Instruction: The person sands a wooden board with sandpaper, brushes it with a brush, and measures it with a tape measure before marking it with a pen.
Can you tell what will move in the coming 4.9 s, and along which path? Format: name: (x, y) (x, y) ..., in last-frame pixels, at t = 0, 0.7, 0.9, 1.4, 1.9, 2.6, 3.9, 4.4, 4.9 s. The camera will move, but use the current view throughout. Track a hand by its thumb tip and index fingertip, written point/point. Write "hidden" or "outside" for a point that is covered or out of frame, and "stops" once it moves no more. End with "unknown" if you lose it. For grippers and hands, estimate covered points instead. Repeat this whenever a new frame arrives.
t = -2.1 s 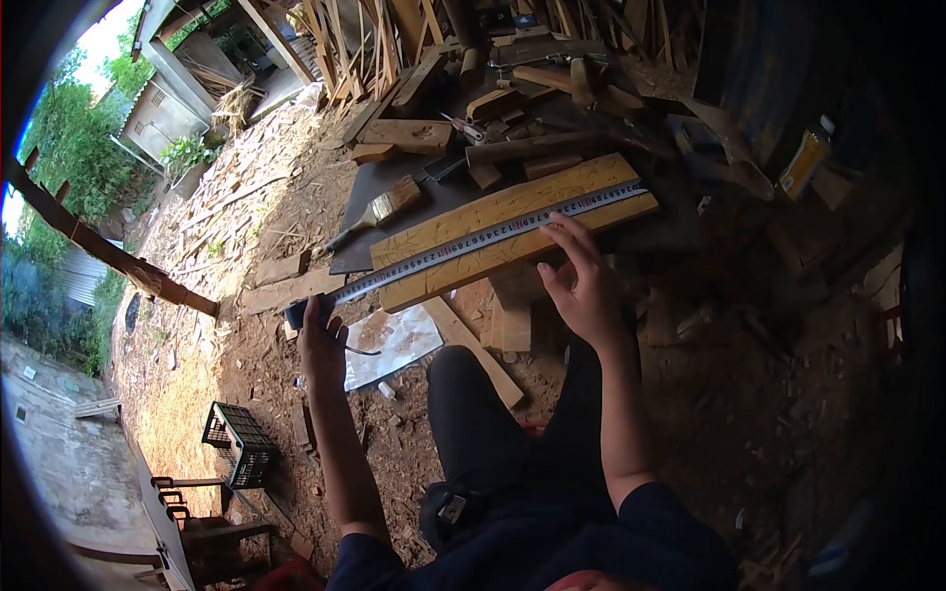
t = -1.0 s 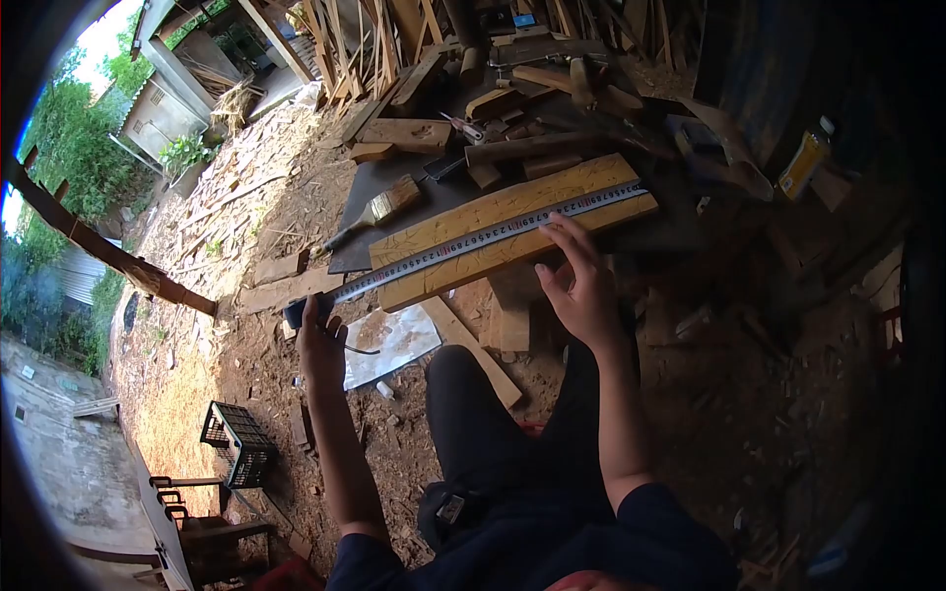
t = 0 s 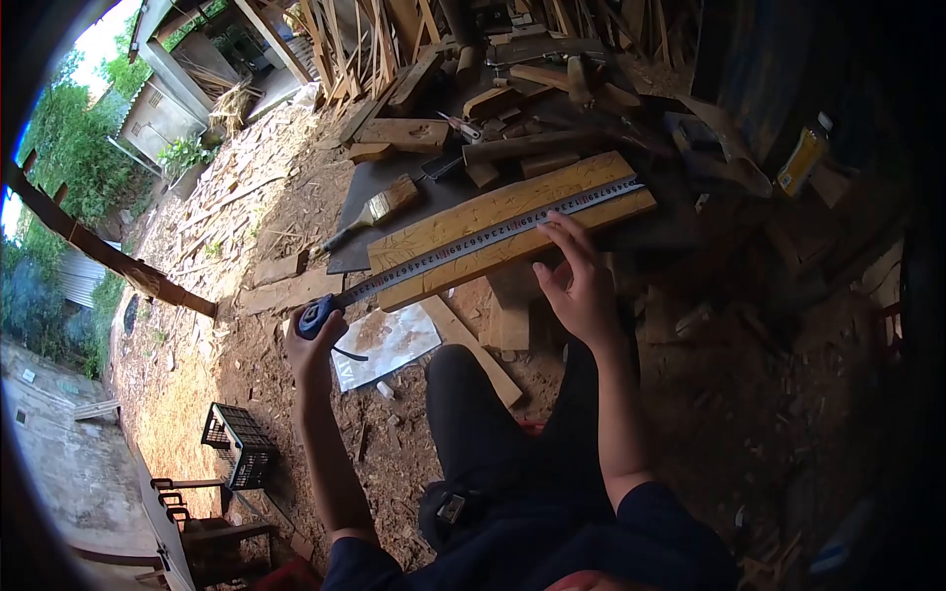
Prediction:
blue tape measure: (315, 316) (329, 322) (333, 324) (356, 337) (354, 325) (360, 378) (469, 422) (463, 417) (469, 404)
left hand: (333, 310)/(322, 305) (350, 327)/(330, 309) (356, 331)/(337, 315) (380, 345)/(370, 331) (379, 327)/(371, 316) (354, 351)/(374, 357) (467, 407)/(482, 404) (459, 396)/(476, 391) (458, 387)/(474, 380)
right hand: (539, 265)/(542, 224) (540, 266)/(542, 224) (539, 267)/(543, 225) (538, 268)/(543, 226) (535, 271)/(543, 225) (534, 271)/(541, 222) (505, 308)/(511, 328) (479, 340)/(485, 346) (468, 358)/(483, 365)

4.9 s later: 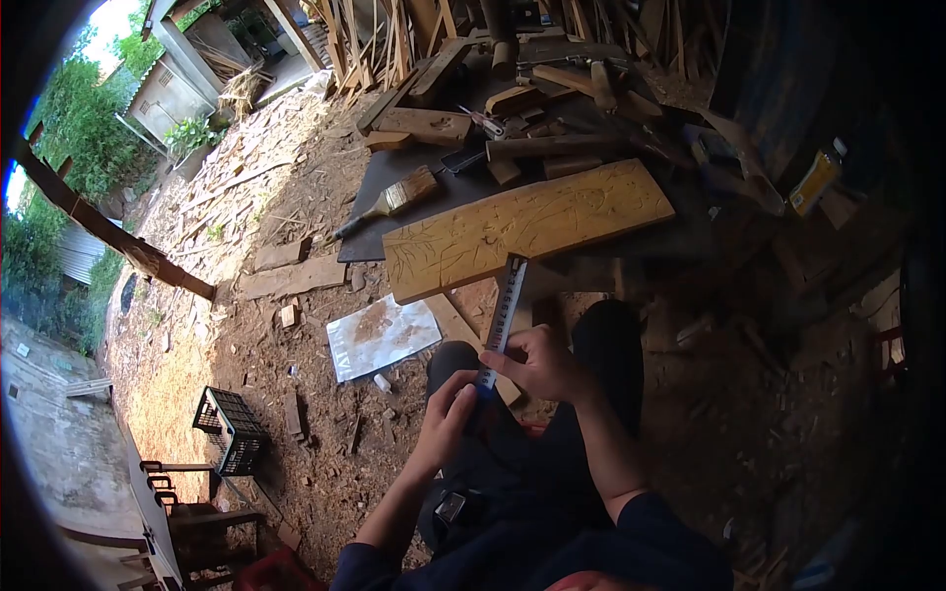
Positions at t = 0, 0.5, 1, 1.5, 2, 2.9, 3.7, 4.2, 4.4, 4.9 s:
blue tape measure: (480, 403) (479, 408) (478, 391) (478, 353) (485, 327) (493, 325) (503, 364) (511, 428) (509, 446) (519, 448)
left hand: (471, 386)/(486, 379) (482, 419)/(486, 383) (466, 396)/(488, 363) (473, 338)/(495, 339) (460, 305)/(491, 317) (461, 301)/(508, 315) (475, 345)/(525, 351) (495, 423)/(534, 386) (493, 450)/(543, 395) (505, 449)/(561, 399)
right hand: (483, 357)/(496, 364) (486, 353)/(492, 362) (478, 337)/(491, 343) (516, 233)/(528, 236) (480, 229)/(468, 203) (485, 228)/(472, 204) (486, 192)/(473, 186) (481, 197)/(474, 189) stops

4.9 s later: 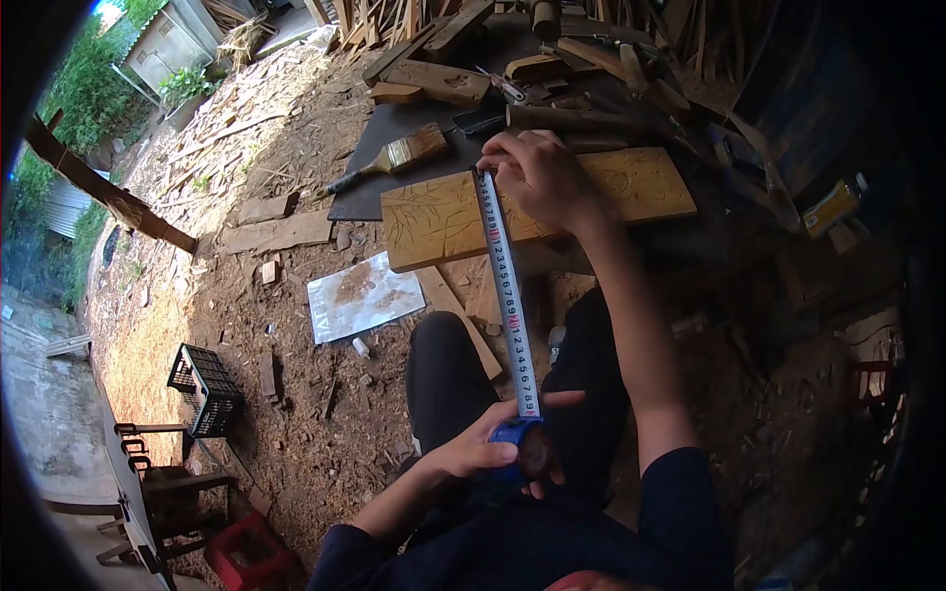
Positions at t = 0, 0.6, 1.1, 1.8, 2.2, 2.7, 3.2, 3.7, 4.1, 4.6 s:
blue tape measure: (522, 446) (522, 443) (526, 439) (527, 434) (533, 427) (531, 427) (533, 435) (527, 430) stops
left hand: (513, 452)/(567, 394) (499, 428)/(576, 418) (506, 416)/(578, 418) (515, 392)/(575, 411) (529, 380)/(582, 405) (524, 381)/(582, 407) (550, 424)/(570, 402) (544, 420)/(566, 394) (539, 407)/(567, 394) (538, 407)/(569, 395)
right hand: (497, 169)/(492, 154) (498, 166)/(491, 156) (492, 169)/(492, 157) (489, 169)/(490, 154) (489, 167)/(491, 148) (501, 139)/(489, 129) (497, 143)/(491, 144) stops

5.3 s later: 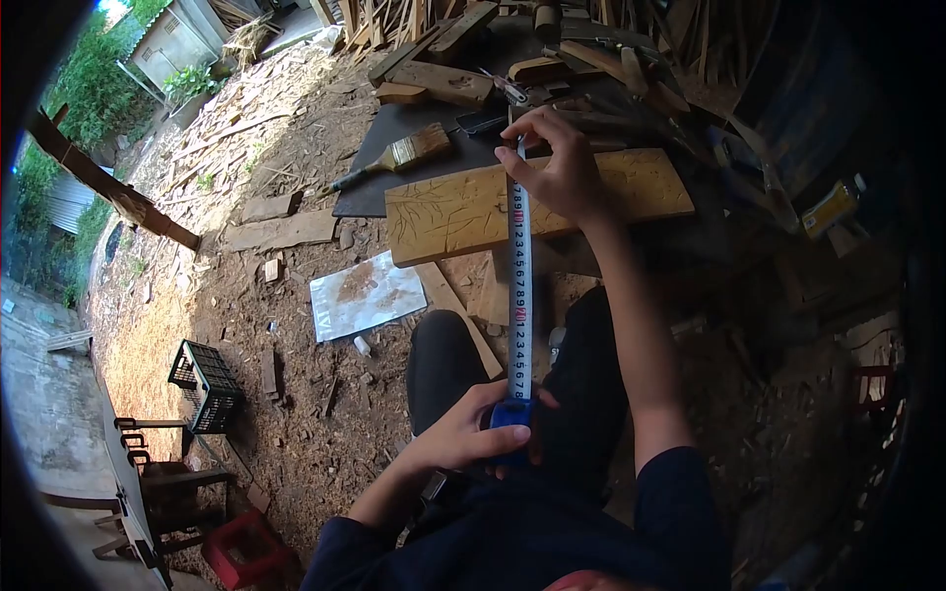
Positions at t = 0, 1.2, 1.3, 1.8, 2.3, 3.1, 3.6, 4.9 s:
blue tape measure: (510, 428) (302, 386) (303, 379) (317, 374) (309, 381) (294, 377) (300, 376) (316, 363)
left hand: (527, 432)/(550, 402) (275, 383)/(328, 362) (274, 373)/(324, 352) (290, 368)/(340, 354) (291, 393)/(334, 349) (288, 385)/(308, 343) (300, 373)/(319, 342) (306, 355)/(330, 331)
right hand: (500, 149)/(506, 136) (664, 114)/(662, 130) (659, 116)/(659, 132) (669, 115)/(671, 129) (672, 117)/(676, 132) (667, 121)/(673, 134) (664, 130)/(670, 132) (551, 240)/(548, 203)

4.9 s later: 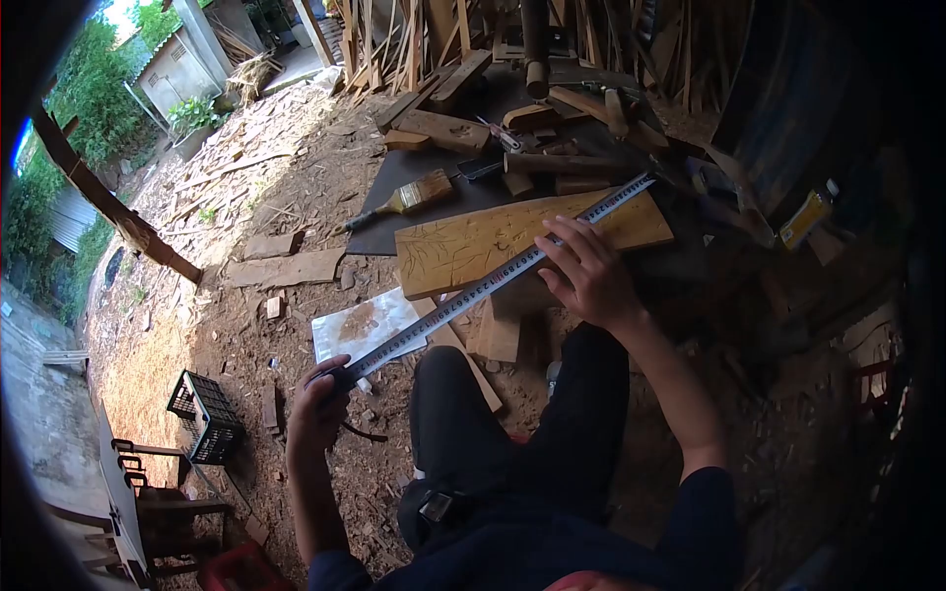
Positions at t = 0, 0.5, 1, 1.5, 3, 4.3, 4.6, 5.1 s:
blue tape measure: (334, 383) (331, 381) (323, 375) (315, 349) (316, 343) (324, 334) (338, 327) (358, 316)
left hand: (323, 377)/(345, 357) (318, 375)/(340, 356) (306, 366)/(331, 348) (295, 338)/(321, 326) (293, 328)/(321, 322) (299, 320)/(330, 316) (313, 312)/(343, 308) (330, 305)/(364, 302)

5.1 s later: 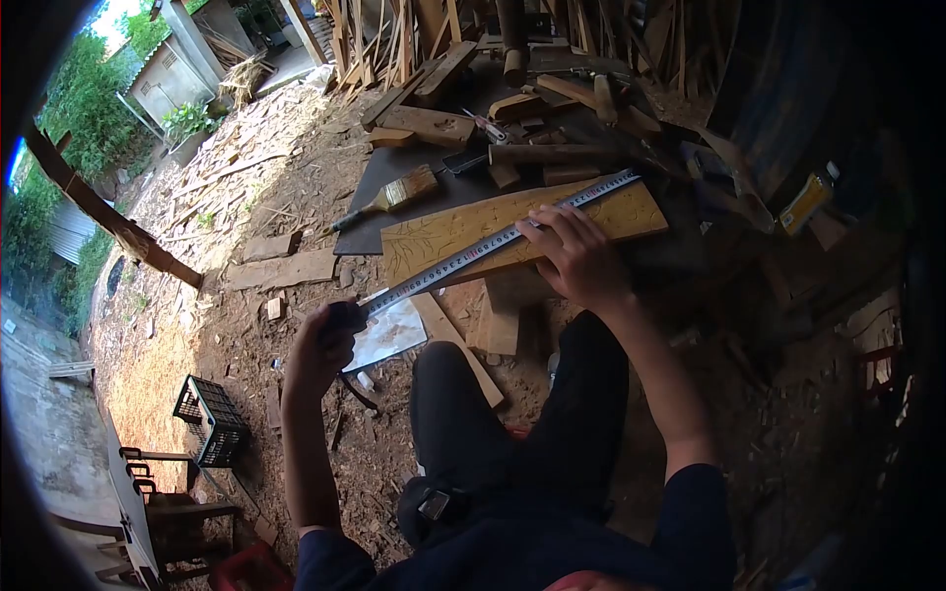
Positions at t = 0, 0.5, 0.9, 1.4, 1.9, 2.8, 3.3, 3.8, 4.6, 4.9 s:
blue tape measure: (344, 318) (360, 310) (374, 303) (376, 303) (379, 318) (424, 333) (426, 331) (433, 338) (442, 363) (450, 365)
left hand: (318, 307)/(352, 302) (336, 297)/(368, 294) (351, 287)/(379, 284) (356, 288)/(381, 285) (379, 307)/(387, 294) (430, 327)/(430, 308) (433, 327)/(431, 303) (443, 342)/(437, 310) (443, 361)/(448, 332) (444, 360)/(452, 327)
right hand: (540, 260)/(521, 223) (540, 260)/(521, 223) (543, 261)/(521, 223) (540, 261)/(520, 224) (543, 260)/(524, 227) (539, 253)/(524, 226) (537, 258)/(524, 224) (562, 240)/(540, 216) (517, 323)/(495, 303) (504, 345)/(480, 326)

